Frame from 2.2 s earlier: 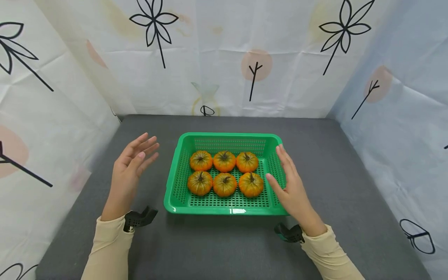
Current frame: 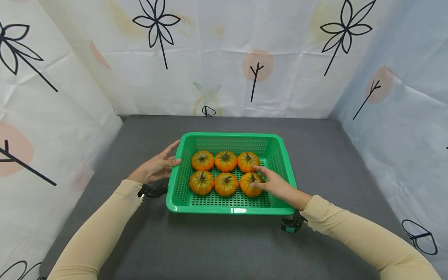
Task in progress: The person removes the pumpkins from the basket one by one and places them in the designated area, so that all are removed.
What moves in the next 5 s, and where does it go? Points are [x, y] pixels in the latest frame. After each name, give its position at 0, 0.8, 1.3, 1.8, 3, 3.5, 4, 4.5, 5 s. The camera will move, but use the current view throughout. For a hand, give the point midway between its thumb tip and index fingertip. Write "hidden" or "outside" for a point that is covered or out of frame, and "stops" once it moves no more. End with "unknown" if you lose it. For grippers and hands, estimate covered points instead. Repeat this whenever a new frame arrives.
small orange pumpkin: [252, 185] [251, 186] [250, 190] [251, 190] [257, 182] [266, 171] [282, 157] [301, 153] [307, 152]
right hand: [251, 175] [249, 182] [248, 188] [247, 189] [253, 181] [261, 168] [280, 155] [299, 148] [305, 147]

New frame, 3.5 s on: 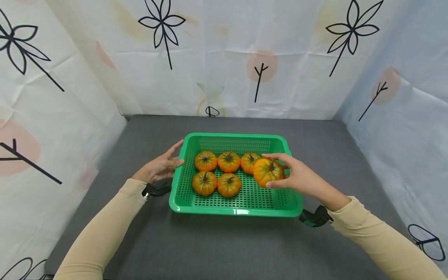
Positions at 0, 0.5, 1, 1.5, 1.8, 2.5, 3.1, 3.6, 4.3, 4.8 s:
small orange pumpkin: [269, 173] [286, 159] [305, 155] [310, 154] [309, 156] [306, 164] stops
right hand: [264, 170] [283, 157] [302, 150] [308, 149] [307, 152] [305, 159] stops

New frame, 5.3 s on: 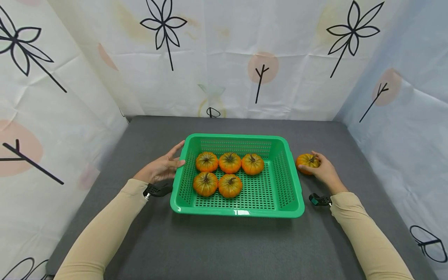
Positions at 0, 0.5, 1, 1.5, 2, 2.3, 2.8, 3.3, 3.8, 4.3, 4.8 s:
right hand: [306, 158] [318, 155] [325, 148] [311, 145] [280, 146] [256, 152] [231, 162] [223, 173] [223, 179] [224, 183] [226, 193]

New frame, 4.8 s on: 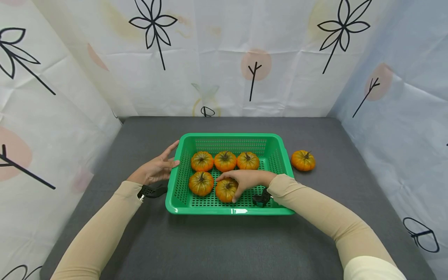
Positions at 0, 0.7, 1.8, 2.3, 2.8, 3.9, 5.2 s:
small orange pumpkin: [227, 191] [227, 190] [229, 182] [235, 171] [250, 159] [297, 149] [329, 152]
right hand: [222, 192] [222, 192] [223, 182] [229, 172] [245, 159] [294, 146] [327, 147]

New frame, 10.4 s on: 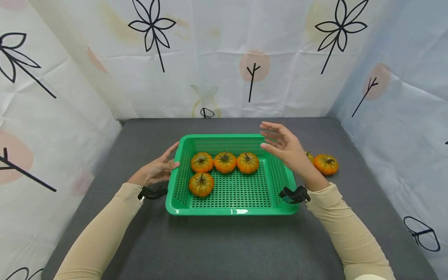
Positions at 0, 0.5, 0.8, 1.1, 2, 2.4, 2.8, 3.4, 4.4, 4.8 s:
small orange pumpkin: [201, 185] [201, 185] [201, 185] [201, 185] [201, 186] [201, 188] [200, 189] [205, 189] [216, 166] [228, 152]
right hand: [262, 135] [222, 149] [207, 156] [202, 170] [199, 184] [197, 188] [196, 190] [200, 191] [211, 166] [224, 153]

